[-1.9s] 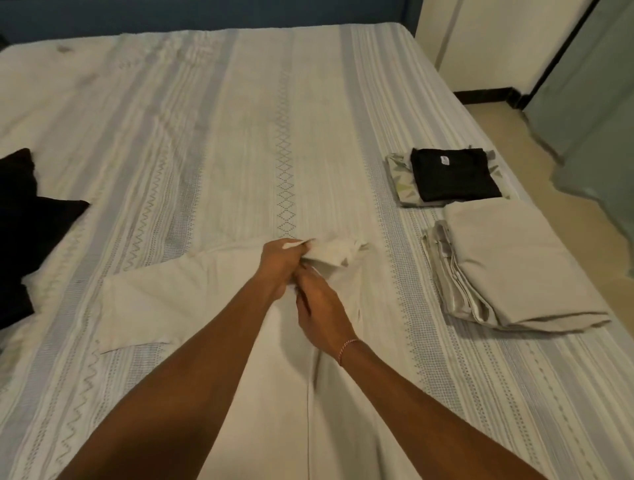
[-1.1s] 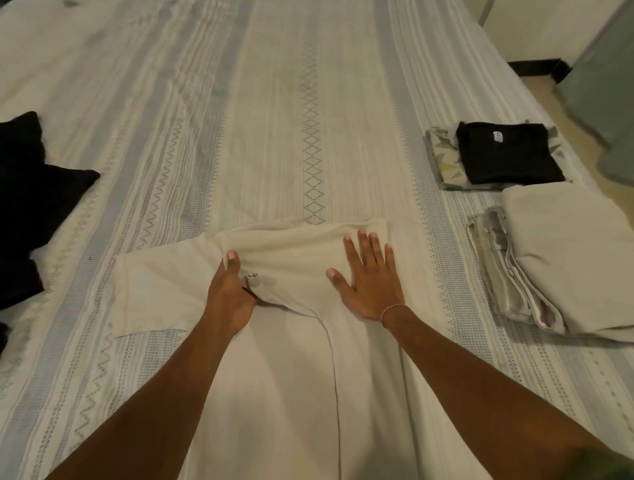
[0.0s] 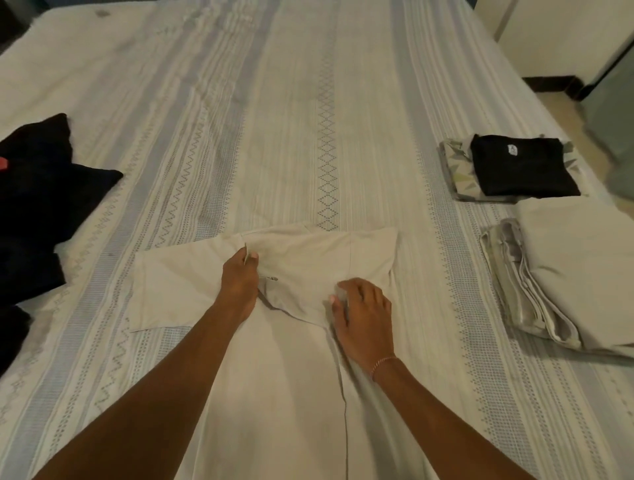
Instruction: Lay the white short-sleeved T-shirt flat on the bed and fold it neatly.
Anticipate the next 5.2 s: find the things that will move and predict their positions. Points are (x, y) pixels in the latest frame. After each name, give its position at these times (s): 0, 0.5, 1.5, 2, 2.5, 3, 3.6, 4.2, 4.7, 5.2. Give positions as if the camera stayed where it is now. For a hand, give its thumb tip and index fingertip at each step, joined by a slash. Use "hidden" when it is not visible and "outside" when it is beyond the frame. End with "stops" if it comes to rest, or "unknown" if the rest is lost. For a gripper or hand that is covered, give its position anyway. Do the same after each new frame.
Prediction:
white short-sleeved T-shirt: (292, 356) (311, 358) (315, 345) (320, 344) (306, 344) (318, 355) (307, 363) (294, 411) (280, 464) (286, 468)
left hand: (253, 253)/(262, 246) (342, 254)/(342, 247) (400, 236)/(388, 230) (394, 216)/(388, 219) (375, 247)/(370, 238) (388, 237)/(382, 240) (348, 277)/(337, 246) (199, 410)/(186, 423) outside outside
right hand: (335, 298)/(338, 290) (364, 270)/(363, 250) (422, 279)/(406, 273) (418, 275)/(398, 273) (388, 278)/(391, 295) (394, 299)/(409, 330) (400, 297)/(410, 320) (334, 329)/(341, 329) (207, 377)/(220, 378) (223, 371)/(226, 383)

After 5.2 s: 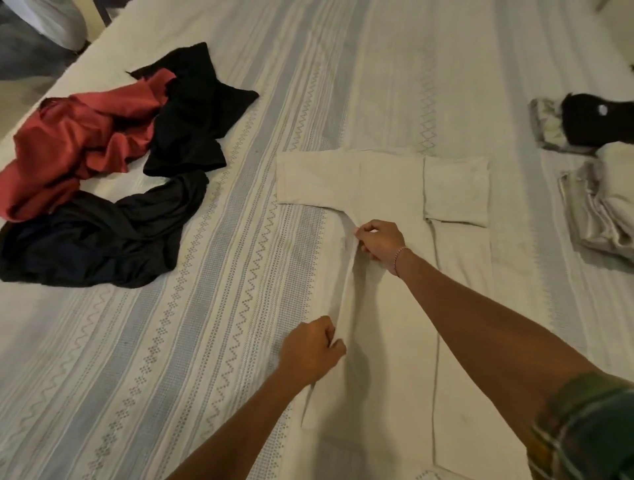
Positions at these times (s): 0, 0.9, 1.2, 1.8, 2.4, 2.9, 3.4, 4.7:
white short-sleeved T-shirt: (401, 292) (436, 286) (441, 288) (444, 289) (446, 297) (443, 293) (432, 273) (437, 218)
left hand: (343, 339)/(331, 342) (449, 432)/(444, 422) (410, 384)/(397, 395) (387, 442)/(384, 440) (396, 451)/(382, 445) (384, 419)/(364, 416) (400, 268)/(398, 248) (443, 123)/(449, 129)
right hand: (356, 230)/(358, 237) (435, 251)/(438, 256) (427, 321)/(444, 327) (429, 428)/(432, 435) (433, 444)/(421, 464) (431, 412)/(455, 438) (405, 272)/(397, 256) (455, 124)/(432, 135)

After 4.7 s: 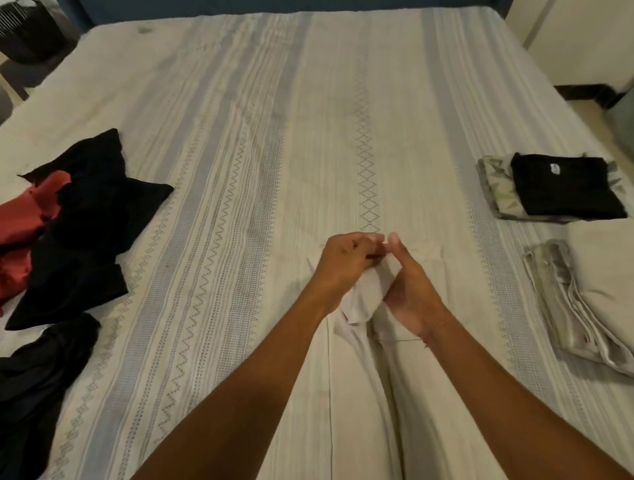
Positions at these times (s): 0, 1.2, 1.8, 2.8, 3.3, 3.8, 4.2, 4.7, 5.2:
white short-sleeved T-shirt: (381, 366) (391, 368) (391, 370) (383, 370) (387, 366) (387, 364) (384, 362) (383, 385) (390, 410)
left hand: (371, 239)/(382, 242) (392, 322)/(354, 252) (390, 312)/(352, 249) (352, 275)/(348, 293) (354, 272)/(348, 275) (328, 263)/(325, 263) (358, 283)/(349, 258) (362, 324)/(358, 292) (388, 361)/(383, 370)
right hand: (385, 240)/(364, 246) (439, 303)/(442, 281) (451, 260)/(452, 274) (373, 297)/(385, 278) (356, 323)/(353, 318) (336, 332)/(337, 329) (365, 286)/(371, 261) (373, 347)/(389, 315) (385, 406)/(393, 415)

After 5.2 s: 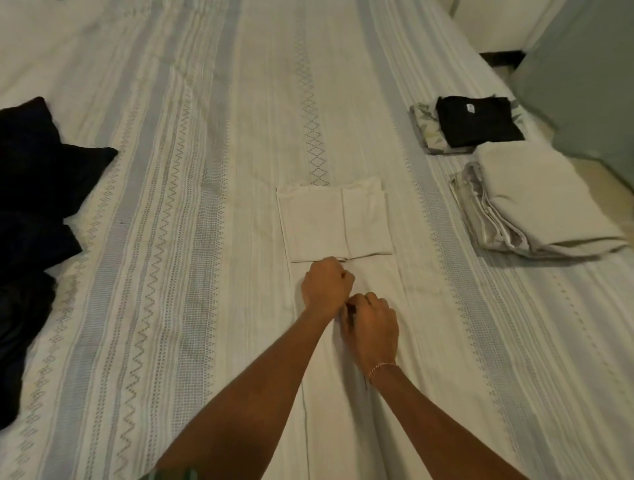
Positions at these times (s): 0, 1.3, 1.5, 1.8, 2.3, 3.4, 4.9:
white short-sleeved T-shirt: (347, 312) (372, 380) (373, 378) (373, 385) (377, 396) (358, 321) (363, 342)
left hand: (341, 273)/(338, 282) outside/(352, 479) outside outside outside (323, 438)/(309, 450) (305, 361)/(303, 367)
right hand: (342, 309)/(349, 315) outside outside outside outside (426, 415)/(434, 404) (417, 337)/(417, 344)

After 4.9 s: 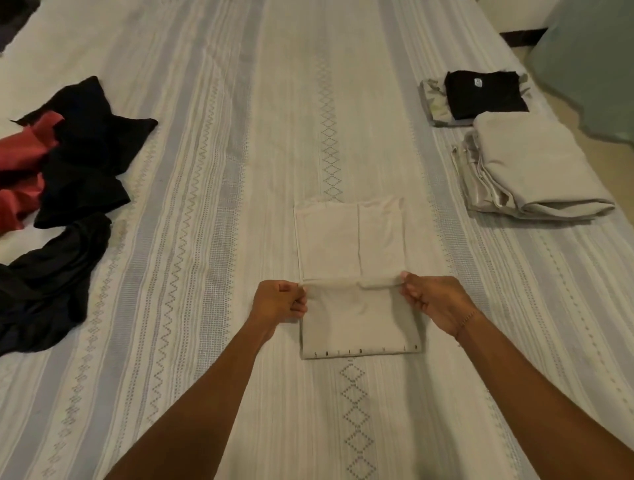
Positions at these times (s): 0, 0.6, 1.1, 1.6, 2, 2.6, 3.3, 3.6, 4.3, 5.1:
white short-sleeved T-shirt: (356, 277) (353, 278) (354, 266) (352, 233) (352, 239) (348, 241) (357, 229) (349, 208) (368, 271) (464, 155)
left hand: (306, 290)/(304, 295) (356, 338)/(341, 289) (316, 333)/(317, 313) (300, 194)/(302, 214) (308, 193)/(300, 202) (339, 223)/(322, 201) (306, 199)/(315, 205) (296, 208)/(321, 233) (321, 237)/(321, 257) (430, 106)/(434, 128)
right hand: (402, 274)/(402, 283) (355, 337)/(373, 288) (406, 321)/(399, 305) (395, 187)/(398, 190) (392, 189)/(400, 199) (351, 218)/(360, 197) (323, 204)/(325, 208) (350, 182)/(347, 187) (413, 236)/(415, 251) (545, 95)/(540, 114)

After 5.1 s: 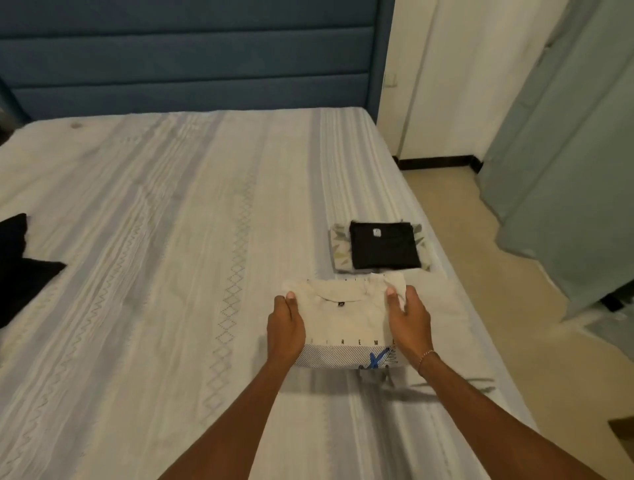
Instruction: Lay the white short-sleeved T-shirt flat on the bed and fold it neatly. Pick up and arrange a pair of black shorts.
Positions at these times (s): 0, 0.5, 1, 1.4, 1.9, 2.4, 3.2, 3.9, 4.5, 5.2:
white short-sleeved T-shirt: (345, 323) (377, 249) (373, 256) (371, 248) (383, 240) stops
left hand: (289, 294)/(296, 313) (347, 212)/(345, 223) (345, 233)/(338, 235) (361, 239)/(347, 220) (287, 337)/(262, 272) outside unknown
right hand: (391, 289)/(392, 304) (422, 223)/(419, 223) (406, 240)/(418, 240) (397, 240)/(408, 219) (326, 332)/(342, 275) outside outside outside outside outside

